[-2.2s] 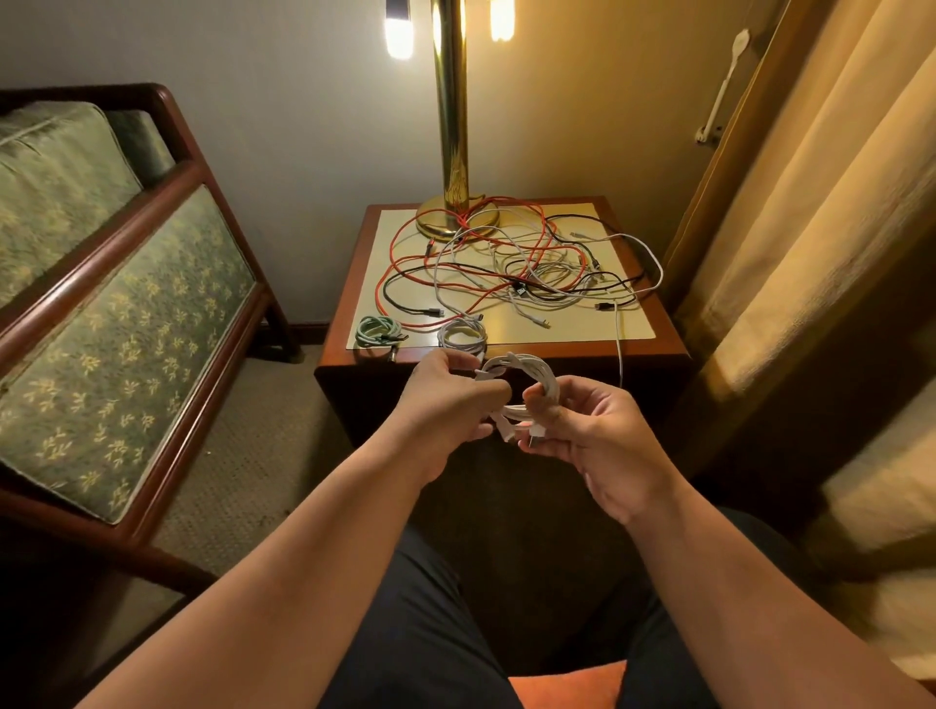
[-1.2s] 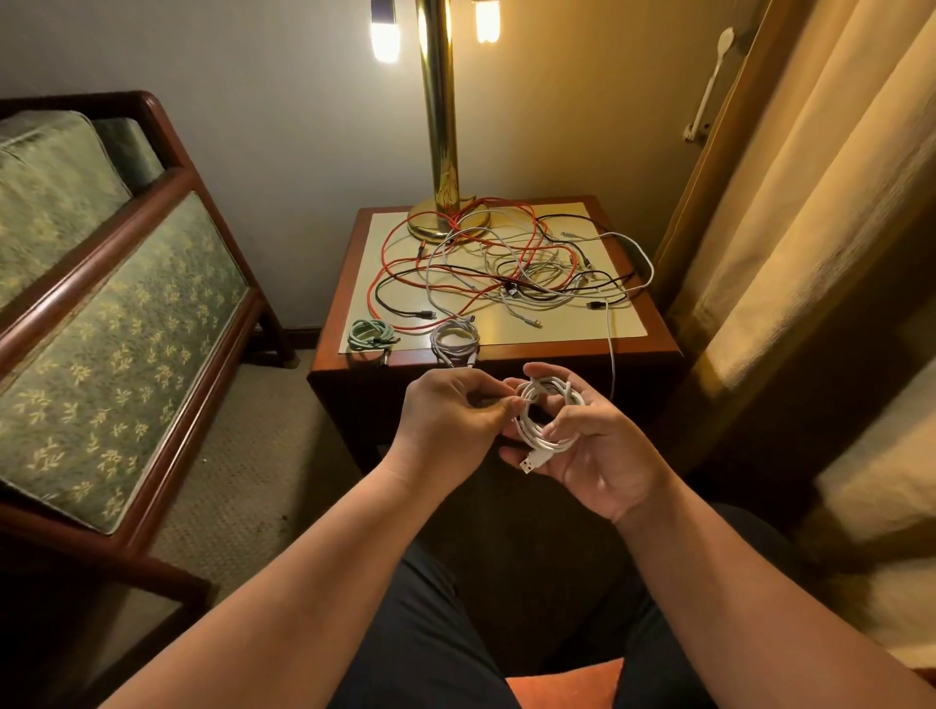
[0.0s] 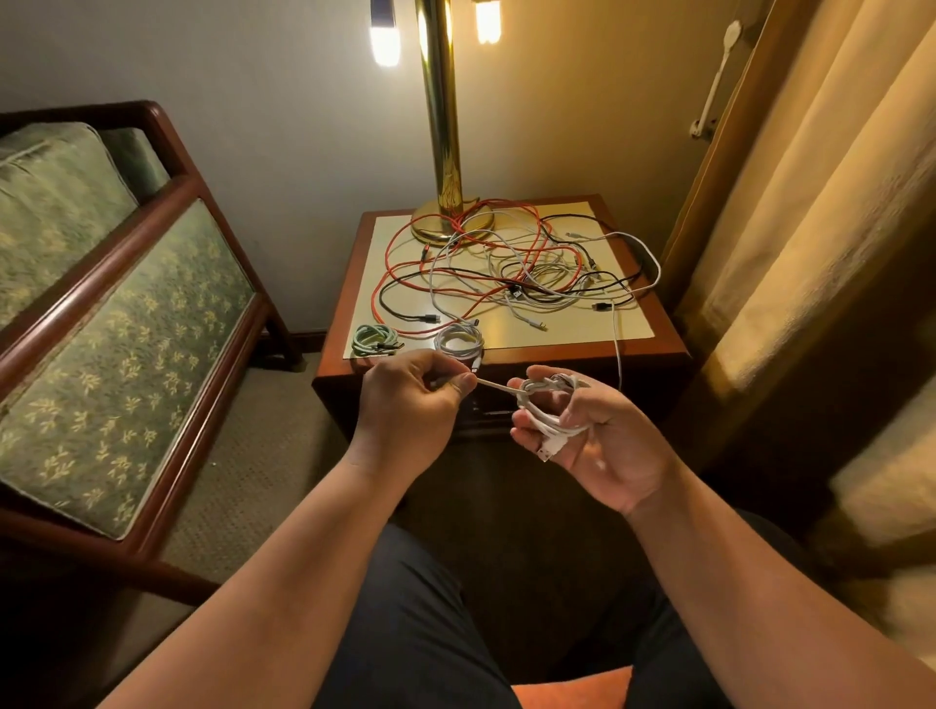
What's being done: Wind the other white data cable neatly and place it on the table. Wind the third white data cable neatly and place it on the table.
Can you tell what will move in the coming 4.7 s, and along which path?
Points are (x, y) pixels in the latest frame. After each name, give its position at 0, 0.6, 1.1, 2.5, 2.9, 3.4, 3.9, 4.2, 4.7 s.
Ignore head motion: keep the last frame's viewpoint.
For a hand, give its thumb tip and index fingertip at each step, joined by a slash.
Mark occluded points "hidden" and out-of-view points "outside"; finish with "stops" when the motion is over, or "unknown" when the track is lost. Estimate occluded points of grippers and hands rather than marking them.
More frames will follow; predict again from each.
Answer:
white data cable: (550, 406) (536, 411) (523, 422) (362, 305) stops
white data cable: (559, 279) (559, 279) (559, 279) (559, 279) (559, 279) (546, 275) (558, 160) (577, 119) (633, 84)
left hand: (470, 374)/(470, 371) (478, 346)/(506, 409) (509, 411)/(499, 407) (353, 299)/(339, 318) (344, 266)/(330, 292) (458, 247)/(446, 240) (491, 146)/(493, 143) (509, 118)/(512, 114) (550, 138)/(552, 136)
right hand: (552, 420)/(522, 375) (543, 412)/(534, 381) (542, 371)/(504, 391) (488, 328)/(494, 299) (487, 329)/(494, 298) (488, 336)/(494, 298) (494, 335)/(505, 315) (584, 242)/(620, 257) (713, 147)/(698, 171)

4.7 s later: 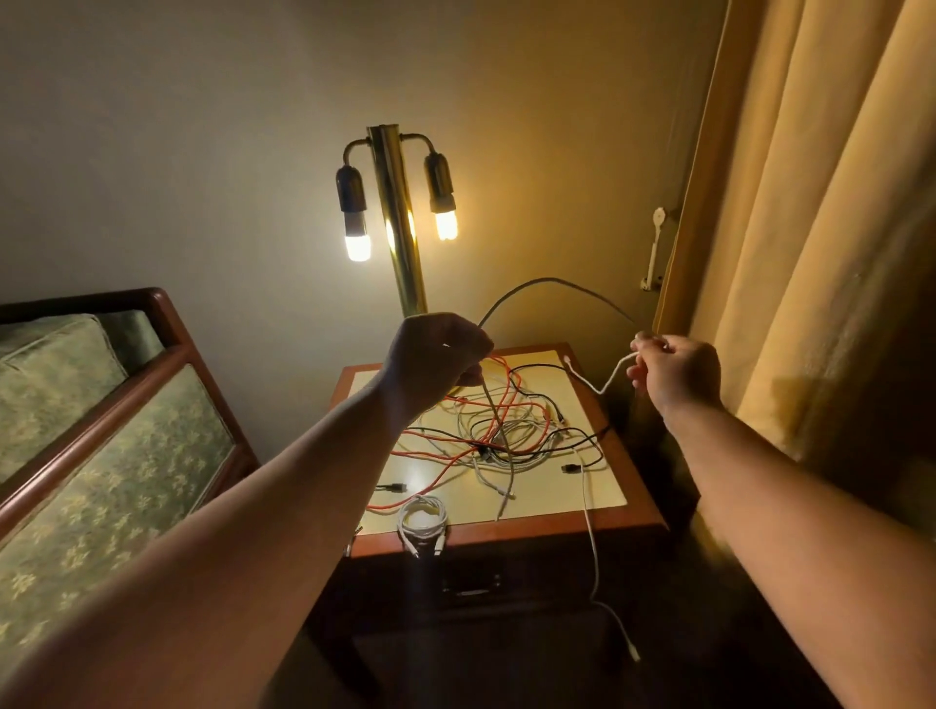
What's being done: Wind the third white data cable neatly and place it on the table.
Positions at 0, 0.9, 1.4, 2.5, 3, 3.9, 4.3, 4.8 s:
white data cable: (563, 284) (452, 312) (474, 541) (553, 615) (504, 604) (489, 579) (475, 598) (470, 625)
left hand: (485, 345)/(487, 343) (538, 381)/(541, 379) (547, 590)/(546, 595) (554, 646)/(564, 662) (495, 638)/(500, 680) (470, 602)/(485, 654) (438, 569)/(438, 623) (438, 571)/(453, 607)
right hand: (641, 336)/(633, 354) (559, 502)/(547, 491) (619, 693)/(620, 635) (577, 546)/(540, 546) (527, 530)/(505, 536) (486, 510)/(465, 500) (472, 595)/(452, 602) (441, 619)/(414, 636)

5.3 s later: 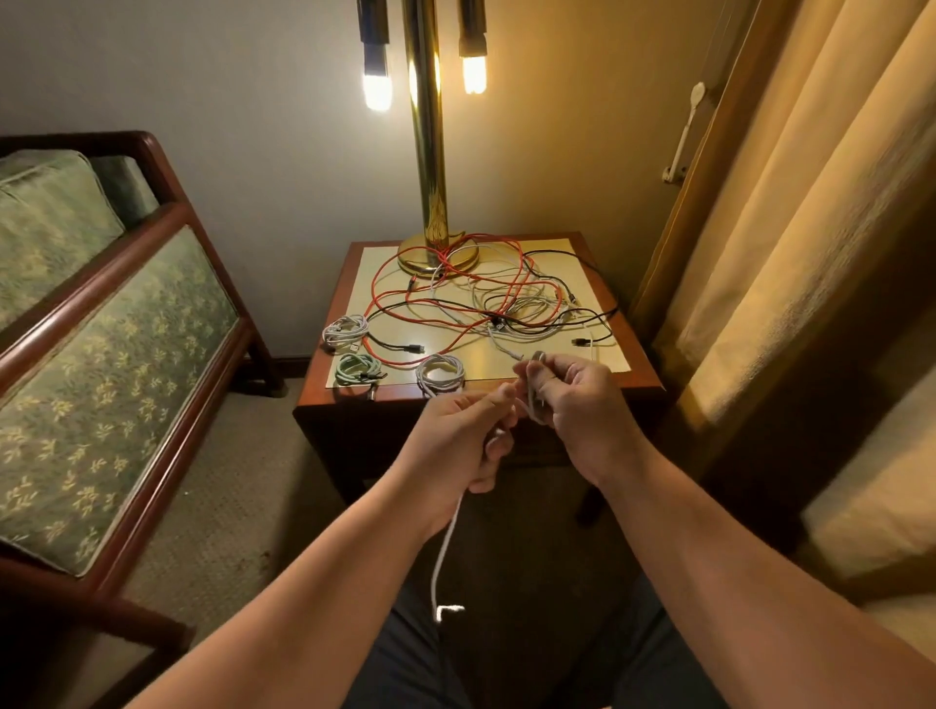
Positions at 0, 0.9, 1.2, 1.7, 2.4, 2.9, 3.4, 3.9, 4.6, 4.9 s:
white data cable: (532, 398) (525, 374) (532, 396) (506, 449) (517, 438) (521, 427) (521, 432) (519, 436) (529, 428) (527, 428)
left hand: (509, 388)/(518, 428) (503, 401)/(512, 445) (523, 406)/(521, 437) (469, 380)/(480, 391) (489, 382)/(482, 375) (506, 390)/(524, 423) (517, 414)/(538, 412) (510, 433)/(498, 400) (481, 425)/(502, 406) (476, 419)/(501, 407)
right hand: (534, 364)/(514, 368) (539, 330)/(509, 333) (529, 368)/(506, 376) (507, 414)/(474, 439) (531, 394)/(520, 436) (536, 380)/(517, 406) (533, 399)/(530, 422) (533, 421)/(526, 450) (547, 425)/(541, 433) (543, 425)/(536, 428)

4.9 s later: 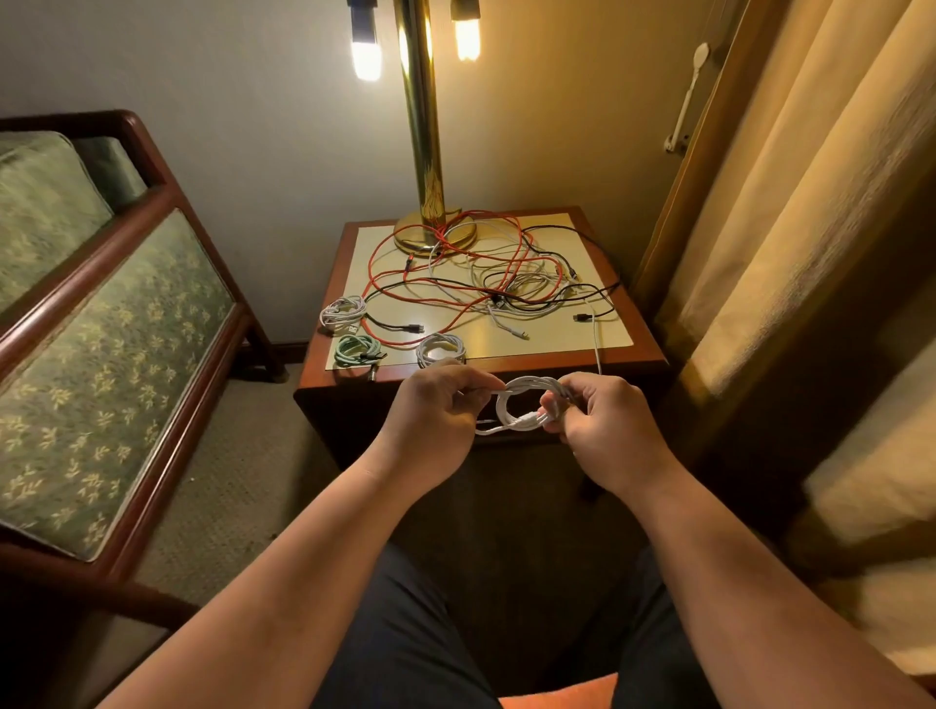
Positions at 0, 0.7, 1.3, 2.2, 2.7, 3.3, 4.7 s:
white data cable: (529, 403) (512, 408) (524, 397) (520, 389) (518, 404) (518, 401) (512, 415)
left hand: (478, 396)/(503, 382) (479, 396)/(487, 393) (516, 396)/(508, 367) (497, 415)/(507, 372) (477, 392)/(504, 367) (500, 381)/(486, 387) (498, 415)/(478, 382)
right hand: (546, 400)/(539, 403) (525, 406)/(512, 405) (536, 391)/(528, 387) (535, 383)/(526, 385) (530, 412)/(535, 416) (520, 424)/(520, 418) (530, 443)/(514, 436)

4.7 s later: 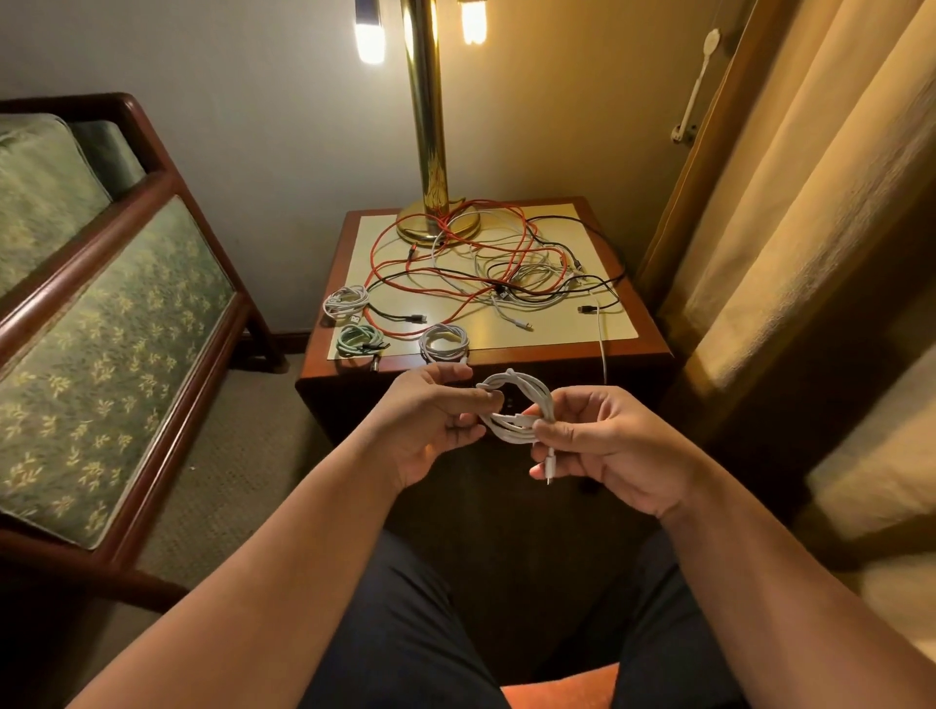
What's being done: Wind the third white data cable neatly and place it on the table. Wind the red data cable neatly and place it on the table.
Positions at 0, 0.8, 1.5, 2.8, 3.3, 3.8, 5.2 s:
white data cable: (516, 406) (518, 400) (542, 405) (517, 332) stops
red data cable: (448, 262) (448, 262) (448, 262) (448, 262) (448, 262) (458, 256) (435, 178)
left hand: (504, 406)/(482, 373) (515, 419)/(502, 372) (523, 411)/(516, 397) (510, 300)/(507, 301) (486, 283)/(487, 277) (510, 254)/(501, 255) (434, 51)/(436, 63)
right hand: (535, 435)/(519, 427) (539, 397)/(527, 402) (559, 398)/(549, 400) (548, 320)/(555, 291) stops

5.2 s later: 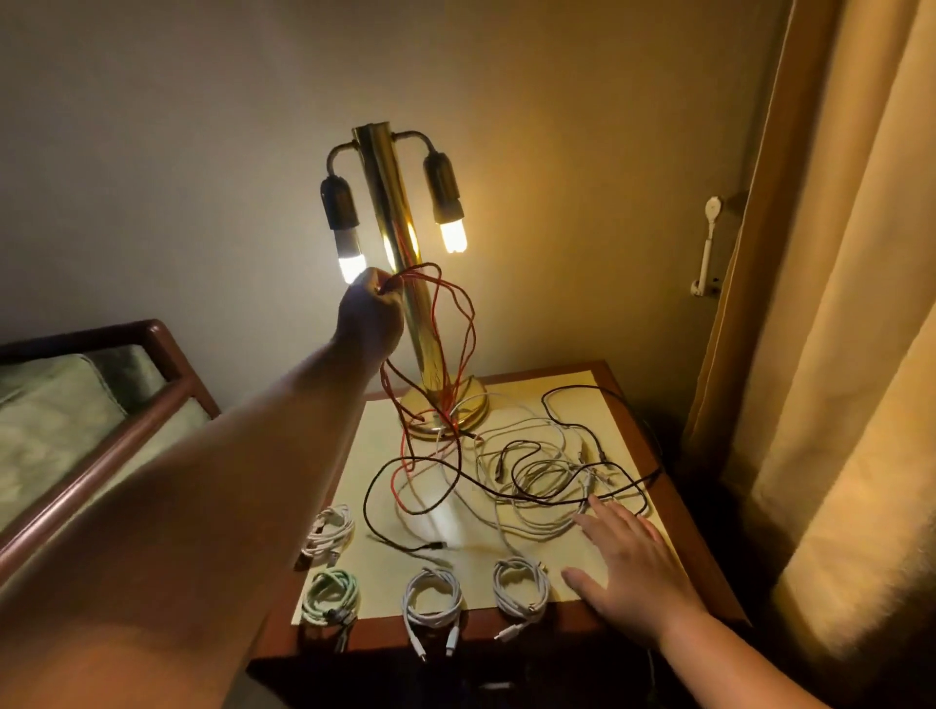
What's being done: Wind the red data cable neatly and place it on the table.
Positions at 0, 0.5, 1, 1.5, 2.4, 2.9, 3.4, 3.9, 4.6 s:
red data cable: (431, 373) (409, 325) (424, 310) (441, 259) (500, 617) outside outside (460, 708) (464, 693)
left hand: (401, 287)/(405, 295) (329, 205)/(342, 215) (325, 143)/(344, 150) (311, 102)/(337, 115) (459, 657)/(368, 482) outside outside outside outside
right hand: (561, 568)/(569, 508) (467, 380)/(533, 320) (424, 350)/(443, 326) (452, 281)/(446, 266) outside outside outside outside outside

